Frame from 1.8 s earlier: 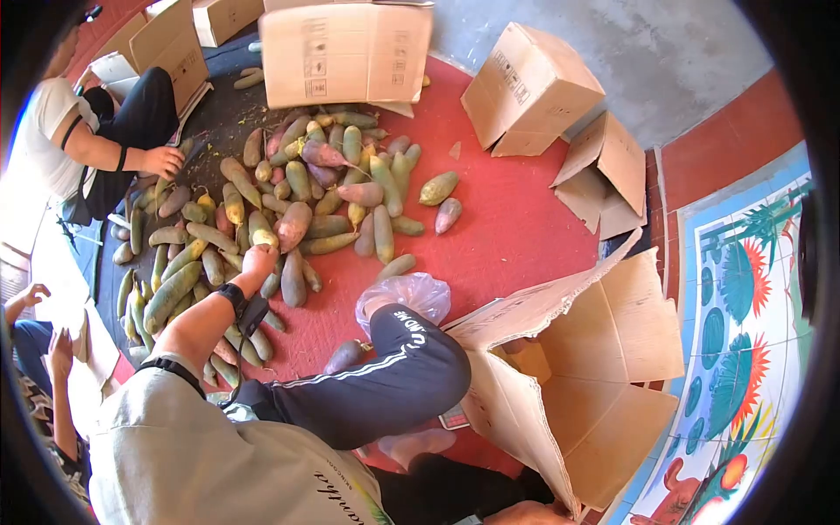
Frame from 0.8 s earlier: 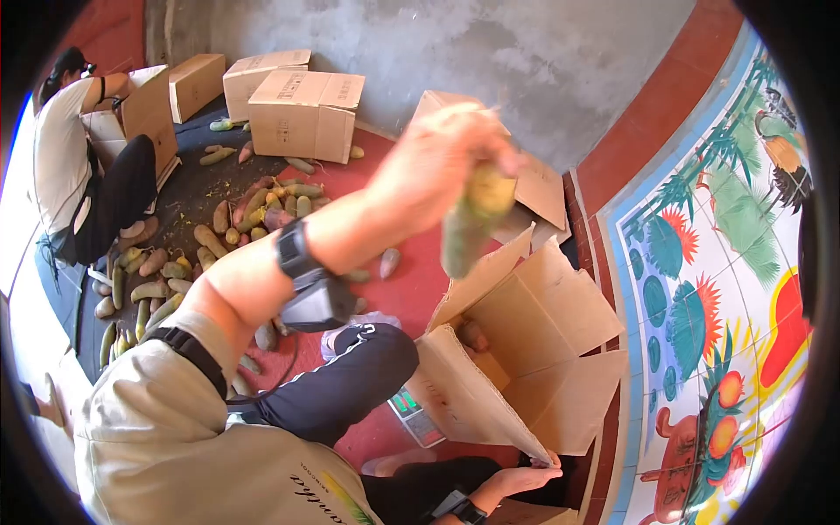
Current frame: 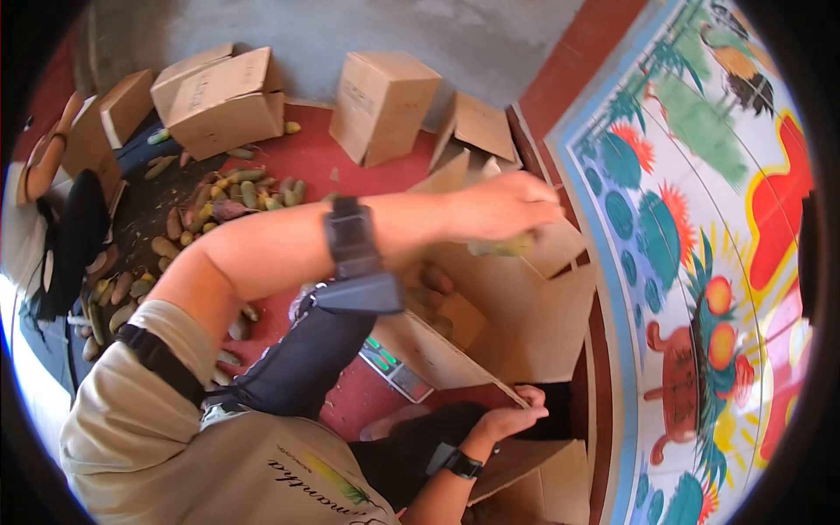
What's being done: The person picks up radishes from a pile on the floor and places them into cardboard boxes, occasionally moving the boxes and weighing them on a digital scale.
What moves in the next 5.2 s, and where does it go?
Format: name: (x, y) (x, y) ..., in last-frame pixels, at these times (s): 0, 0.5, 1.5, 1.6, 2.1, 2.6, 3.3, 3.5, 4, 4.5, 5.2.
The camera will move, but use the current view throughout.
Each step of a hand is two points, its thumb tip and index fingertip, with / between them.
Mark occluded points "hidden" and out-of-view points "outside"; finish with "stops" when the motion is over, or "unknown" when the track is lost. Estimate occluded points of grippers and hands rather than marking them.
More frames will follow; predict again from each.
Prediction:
green radish with yellow top: (501, 244) (451, 297) (429, 282) stops
purple radish with yellow sprout: (288, 355) (288, 355) (288, 355) (288, 355) (294, 358) (277, 356) (259, 243) (277, 203) (442, 218) (437, 303) (468, 321)
large open cardboard box with torn flaps: (479, 302) (479, 287) (463, 294) (463, 295) (461, 297) (458, 292) (468, 277) (468, 276) (476, 280) (473, 287) (470, 288)
left hand: (560, 213)/(541, 235) (487, 272)/(478, 279) (273, 354)/(278, 348) (281, 361)/(285, 352) (297, 370)/(295, 358) (279, 355)/(268, 339) (265, 252)/(246, 229) (280, 212)/(263, 181) (441, 232)/(440, 173) (445, 252)/(461, 204) (225, 288)/(221, 289)
right hand: (548, 411)/(519, 395) (548, 408)/(520, 392) (558, 414)/(547, 386) (559, 415)/(549, 388) (563, 413)/(552, 388) (560, 408)/(551, 383) (553, 404)/(530, 383) (549, 400)/(526, 384) (545, 399)/(525, 384) (542, 398)/(523, 384) (551, 401)/(530, 380)

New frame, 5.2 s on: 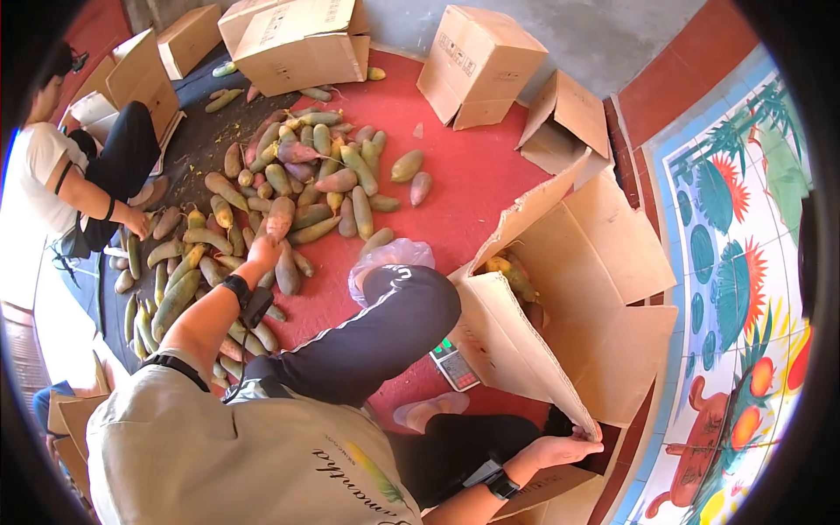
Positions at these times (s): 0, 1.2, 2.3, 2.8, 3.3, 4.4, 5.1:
left hand: (281, 241)/(276, 241) (268, 315)/(263, 299) (314, 293)/(319, 281) (310, 283)/(311, 278) (401, 202)/(408, 187) (473, 222)/(482, 204) (473, 225)/(485, 209)
right hand: (603, 447)/(589, 417) (605, 450)/(601, 425) (607, 450)/(607, 426) (604, 450)/(596, 419) (578, 463)/(566, 445) outside/(580, 520) outside

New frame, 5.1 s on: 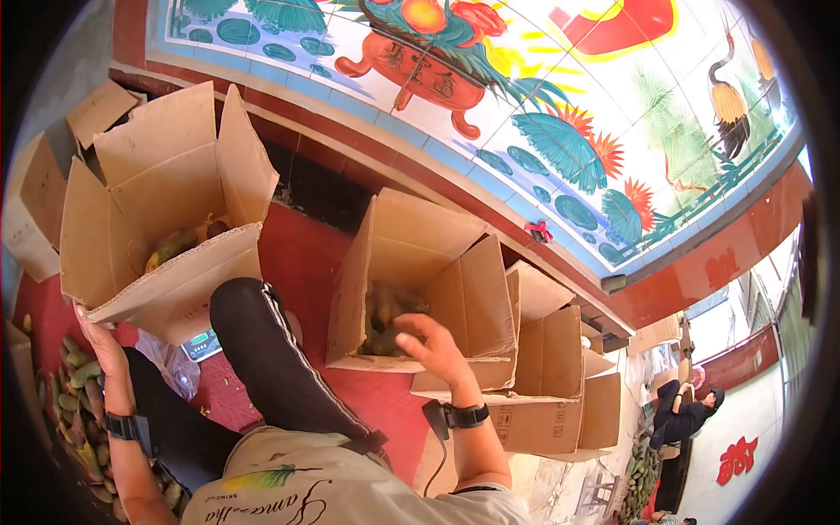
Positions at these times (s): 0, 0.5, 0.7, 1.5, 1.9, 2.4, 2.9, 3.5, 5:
open cardboard box of radishes: (420, 291) (411, 286) (410, 286) (402, 281) (408, 280) (416, 286) (407, 282) (417, 280) (417, 280)
right hand: (398, 340)/(401, 320) (371, 327)/(386, 329) (375, 304)/(388, 311) (363, 267)/(375, 277) (414, 288)/(424, 296) (475, 361)/(493, 349) (496, 335)/(514, 321) (245, 188)/(252, 166) (294, 231)/(290, 206)

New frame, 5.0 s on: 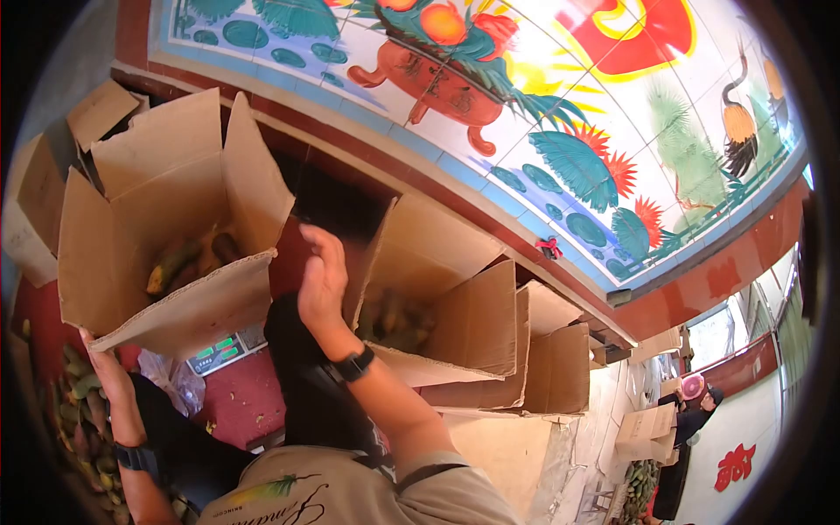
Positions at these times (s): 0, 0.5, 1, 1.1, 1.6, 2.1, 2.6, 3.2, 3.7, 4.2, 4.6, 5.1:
open printed cardboard box: (535, 357) (535, 357) (536, 359) (535, 360) (536, 383) (540, 386) (541, 385) (536, 388) (535, 422) (438, 384) stops
right hand: (313, 260)/(309, 233) (416, 404)/(422, 396) (451, 387)/(453, 383) (450, 388)/(452, 383) (482, 427)/(482, 427) (459, 421)/(459, 422) (457, 389)/(458, 386) (472, 412)/(470, 414) (466, 438)/(473, 435) (327, 369)/(326, 362) (303, 338)/(306, 327) (316, 332)/(319, 325)

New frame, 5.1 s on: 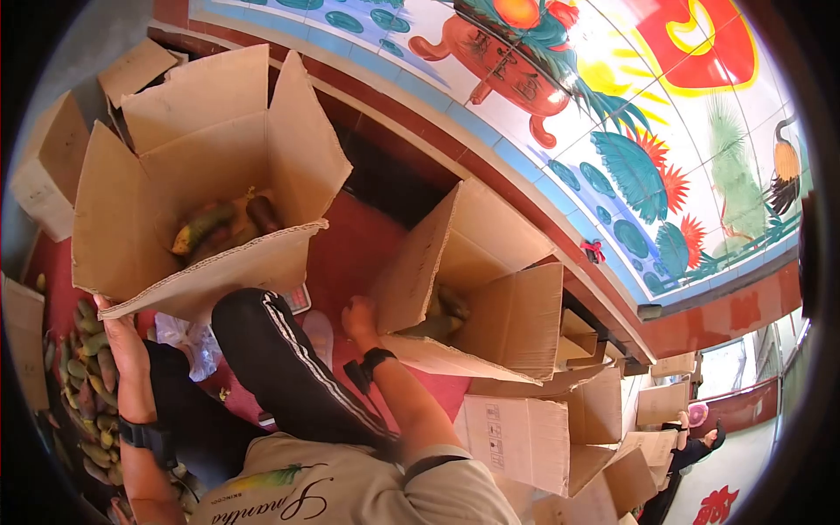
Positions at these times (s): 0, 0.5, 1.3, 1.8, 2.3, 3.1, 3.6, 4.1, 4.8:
large open cardboard box with torn flaps: (207, 190) (207, 194) (184, 206) (172, 210) (209, 204) (183, 203) (198, 197) (199, 195) (205, 203)
open cardboard box of radishes: (462, 286) (486, 322) (492, 291) stops
left hand: (97, 304)/(104, 279) (98, 302)/(105, 277) (89, 308)/(105, 279) (86, 310)/(105, 282) (96, 300)/(114, 289) (102, 301)/(119, 279) (86, 314)/(94, 284) (107, 385)/(105, 377) (172, 419)/(156, 420)
right hand: (348, 308)/(352, 300) (426, 378)/(427, 373) (371, 226)/(363, 222) (342, 202)/(327, 201) (338, 207)/(326, 215) (337, 207)/(321, 215) (335, 206)/(319, 207) (343, 204)/(329, 202) (325, 208)/(330, 194)

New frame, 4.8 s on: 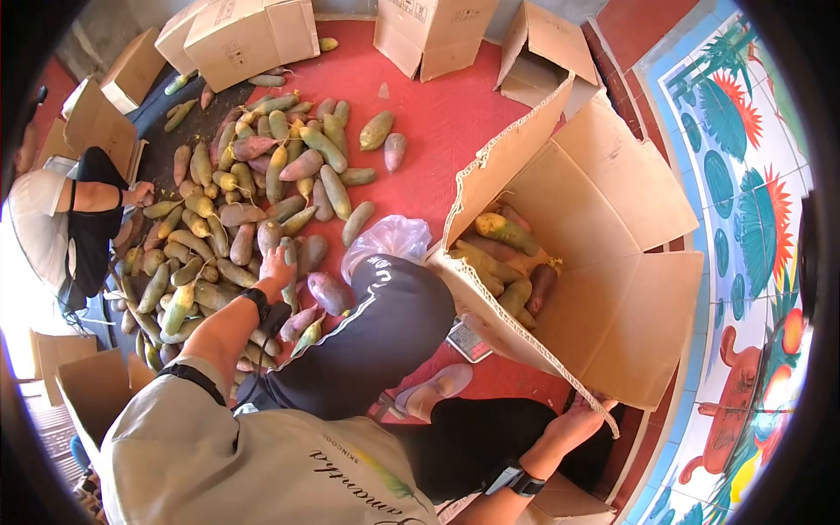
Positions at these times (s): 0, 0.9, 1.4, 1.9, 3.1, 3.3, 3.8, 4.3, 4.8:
long green radish: hidden hidden (256, 223) (389, 78) hidden hidden hidden hidden hidden
left hand: (295, 267)/(283, 246) (298, 267)/(296, 242) (270, 231)/(257, 212) (265, 98)/(247, 70) (271, 263)/(266, 259) (268, 295)/(266, 283) (271, 302)/(266, 286) (254, 322)/(248, 314) (258, 256)/(254, 269)

